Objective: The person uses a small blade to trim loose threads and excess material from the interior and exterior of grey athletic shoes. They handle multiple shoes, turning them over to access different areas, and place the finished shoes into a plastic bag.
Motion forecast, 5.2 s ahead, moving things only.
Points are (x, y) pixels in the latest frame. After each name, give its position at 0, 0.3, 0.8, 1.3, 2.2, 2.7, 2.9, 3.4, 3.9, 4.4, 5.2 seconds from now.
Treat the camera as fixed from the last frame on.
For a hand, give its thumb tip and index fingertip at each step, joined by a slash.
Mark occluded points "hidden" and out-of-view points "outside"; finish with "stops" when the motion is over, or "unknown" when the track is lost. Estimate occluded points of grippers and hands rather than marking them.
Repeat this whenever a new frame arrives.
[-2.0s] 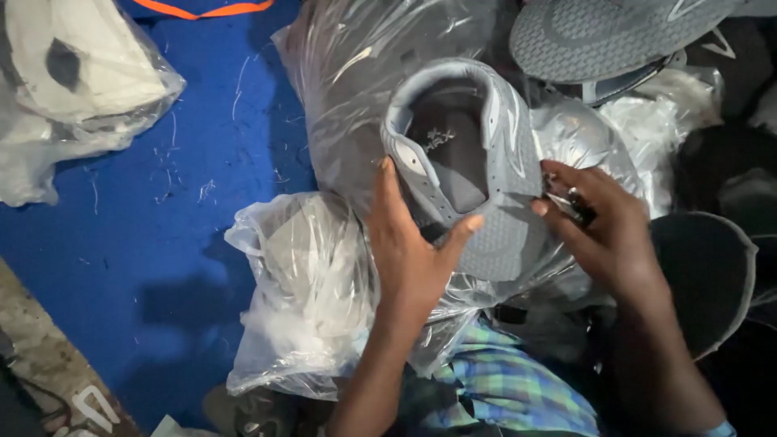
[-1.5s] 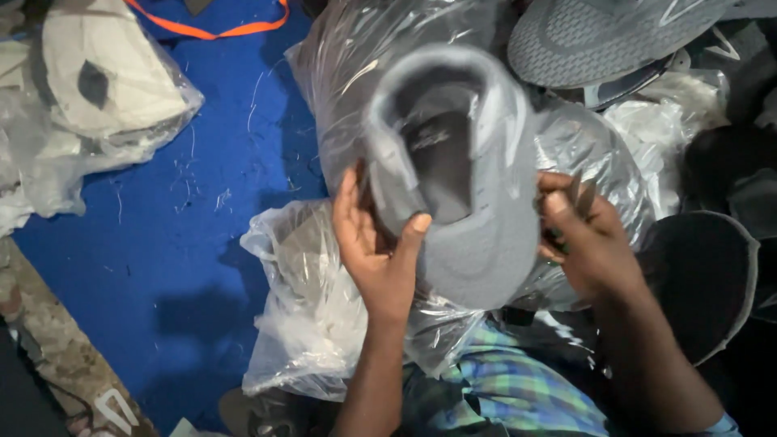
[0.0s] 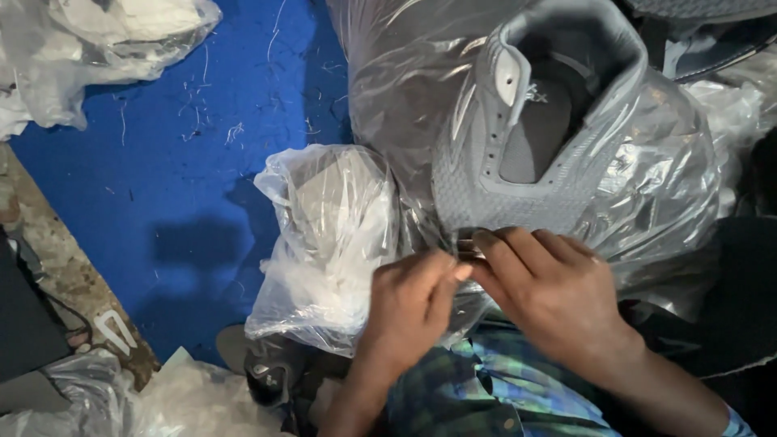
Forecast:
grey shoe upper: (540, 127) (540, 127) (540, 127) (434, 136) (522, 131) (509, 133) (507, 130) (512, 122) (503, 125) (505, 128) (498, 128)
thread snips: (471, 246) (536, 224) (638, 194) (647, 205) (648, 191) (581, 190) (550, 187) (552, 185) (528, 185) (522, 186) (600, 225)
left hand: (456, 262)/(436, 278) (353, 256)/(340, 256) (462, 207)/(411, 159) (419, 128)/(404, 95) (519, 207)/(573, 165) (507, 158)/(504, 155) (510, 156)/(509, 155) (462, 176)/(462, 165) (475, 191)/(473, 187) (500, 209)/(498, 202) (583, 147)/(573, 139)
right hand: (475, 272)/(487, 241) (522, 250)/(541, 237) (607, 204)/(648, 145) (615, 221)/(666, 135) (600, 189)/(649, 174) (561, 203)/(580, 161) (543, 205)/(560, 171) (545, 205)/(564, 176) (528, 202)/(537, 179) (536, 207)/(536, 187) (586, 269)/(578, 224)

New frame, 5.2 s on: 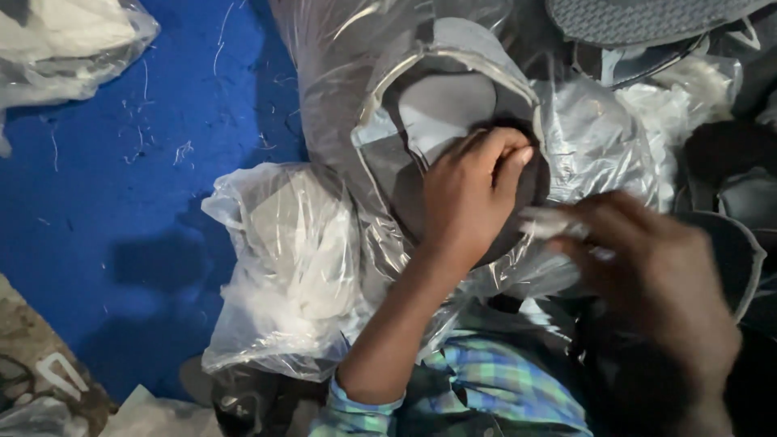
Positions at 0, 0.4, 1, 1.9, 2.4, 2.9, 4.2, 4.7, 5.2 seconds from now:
grey shoe upper: (449, 136) (449, 137) (445, 132) (456, 137) (453, 150) (454, 151) (501, 167) (521, 162) (522, 160)
thread snips: (552, 223) (562, 160) (549, 144) (613, 179) (624, 204) (537, 182) (626, 194) (527, 226) (493, 228)
left hand: (529, 150)/(520, 143) (522, 148)/(513, 142) (527, 156)/(520, 150) (542, 173)/(554, 134) (521, 204)/(543, 186) (497, 195)/(494, 192) (428, 189)/(387, 153) (429, 180)/(402, 159) (370, 184)/(365, 180)
right hand: (544, 267)/(533, 225) (559, 175)/(579, 145) (562, 161)/(563, 145) (570, 180)/(600, 157) (568, 209)/(597, 191) (541, 198)/(548, 158) (591, 189)/(612, 147) (504, 232)/(507, 204) (468, 249)/(473, 202)

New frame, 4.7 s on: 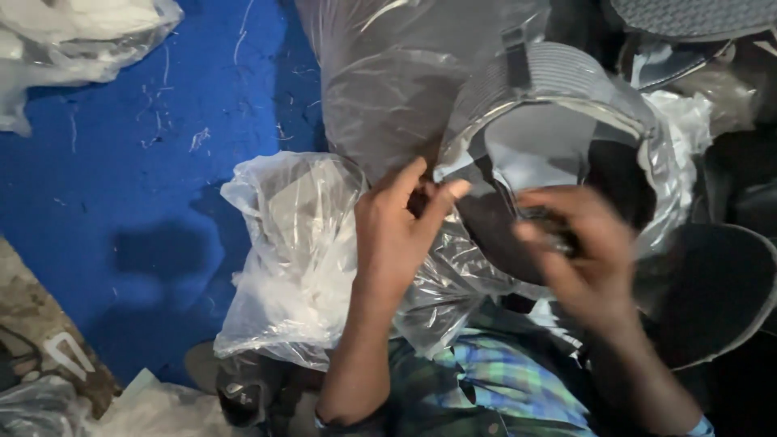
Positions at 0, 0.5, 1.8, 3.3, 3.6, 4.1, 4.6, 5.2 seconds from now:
grey shoe upper: (546, 164) (547, 162) (546, 170) (526, 161) (530, 160) (528, 159) (492, 160) (493, 173)
thread snips: (549, 228) (513, 228) (483, 203) (585, 224) (596, 221) (605, 199) (566, 285) (634, 235)
left hand: (452, 177)/(426, 156) (394, 177)/(389, 173) (436, 192)/(444, 172) (445, 186)/(433, 206) (452, 185)/(451, 196) (450, 188)/(437, 210) (414, 175)/(417, 201) (454, 206)/(441, 192)
right hand: (525, 232)/(529, 204) (487, 248)/(494, 202) (481, 224)/(486, 185) (529, 235)/(606, 129) (606, 179)/(602, 122) (566, 192)/(591, 125) (556, 296)/(523, 269) (610, 240)/(604, 202)

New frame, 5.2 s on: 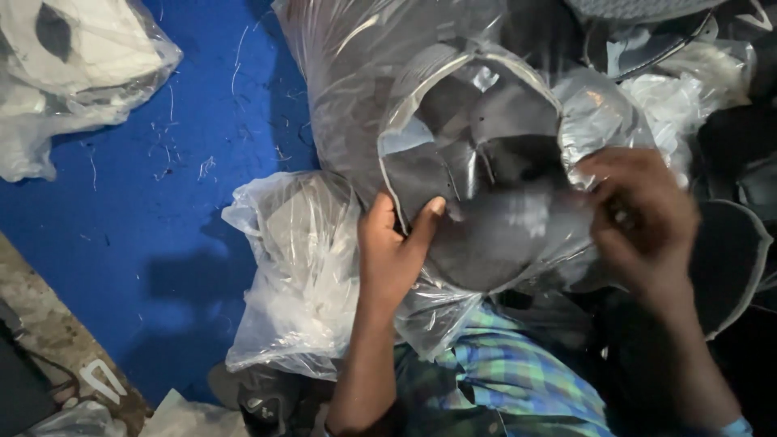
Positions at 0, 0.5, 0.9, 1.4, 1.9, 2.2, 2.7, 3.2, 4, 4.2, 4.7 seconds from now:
grey shoe upper: (474, 168) (492, 184) (485, 184) (469, 180) (462, 169) (466, 174) (466, 175) (463, 175) (386, 73) (487, 138) (458, 126)
thread snips: (619, 216) (617, 172) (622, 173) (610, 187) (572, 227) (553, 213) (547, 212) (572, 181) (576, 204) (608, 183) (599, 188)
left hand: (438, 203)/(426, 190) (446, 208)/(437, 198) (440, 211)/(434, 173) (428, 198)/(376, 148) (519, 223)/(523, 210) (493, 224)/(493, 214) (501, 234)/(499, 227) (462, 185)/(444, 130) (430, 207)/(428, 161) (474, 222)/(479, 188) (437, 218)/(447, 179)
right hand: (598, 223)/(585, 186) (579, 167)/(583, 159) (579, 170)/(589, 145) (570, 187)/(572, 183) (532, 241)/(533, 227) (541, 233)/(552, 183) (548, 222)/(555, 197) (554, 200)/(569, 152) (552, 217)/(566, 145) (576, 191)/(582, 131) (559, 197)/(563, 145)

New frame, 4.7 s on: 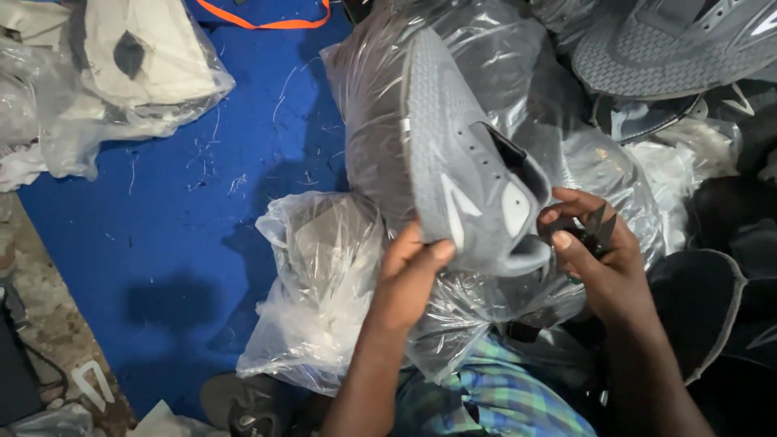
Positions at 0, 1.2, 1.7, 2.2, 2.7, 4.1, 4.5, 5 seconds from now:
grey shoe upper: (471, 170) (441, 165) hidden hidden hidden hidden hidden hidden
grey shoe upper: (680, 40) (680, 40) (680, 40) (680, 40) (329, 98) (508, 162) stops
thread snips: (592, 233) (573, 246) (583, 225) (654, 197) (524, 261) (531, 212) (533, 209) (540, 216)
left hand: (449, 247)/(459, 214) (382, 204)/(399, 176) (475, 206)/(470, 162) (690, 363)/(720, 339) (505, 269)/(447, 181) (500, 214)/(500, 209) (467, 228)/(473, 221) (473, 221)/(426, 178)
right hand: (557, 238)/(561, 194) (530, 252)/(530, 207) (553, 213)/(540, 193) (709, 155)/(687, 139) (471, 253)/(467, 216) (537, 233)/(539, 197) (542, 229)/(536, 204) (547, 229)/(546, 205)

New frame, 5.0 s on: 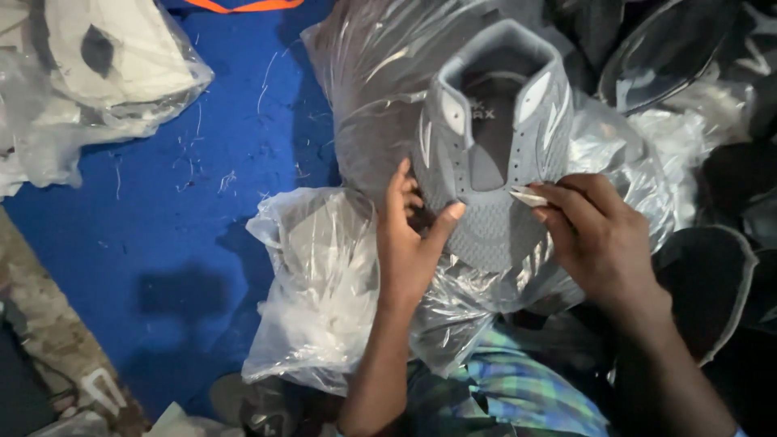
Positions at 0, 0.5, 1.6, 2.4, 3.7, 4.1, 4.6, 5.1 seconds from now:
grey shoe upper: (495, 146) (500, 147) (512, 173) (508, 168) (479, 172) (483, 176) stops
thread snips: (532, 198) (626, 203) (544, 210) (510, 222) (626, 211) (596, 195) (578, 194) (576, 196)
left hand: (461, 207)/(409, 162) (553, 236)/(555, 178) (480, 229)/(483, 198) (482, 220)/(477, 217) (553, 208)/(543, 209) (522, 205)/(526, 205) (545, 225)/(543, 225) (547, 227)/(544, 226)
right hand: (540, 212)/(538, 186) (613, 211)/(620, 165) (540, 226)/(530, 187) (515, 245)/(520, 222) (564, 220)/(573, 190) (581, 222)/(599, 166) (581, 208)/(588, 183) (582, 208)/(591, 190)

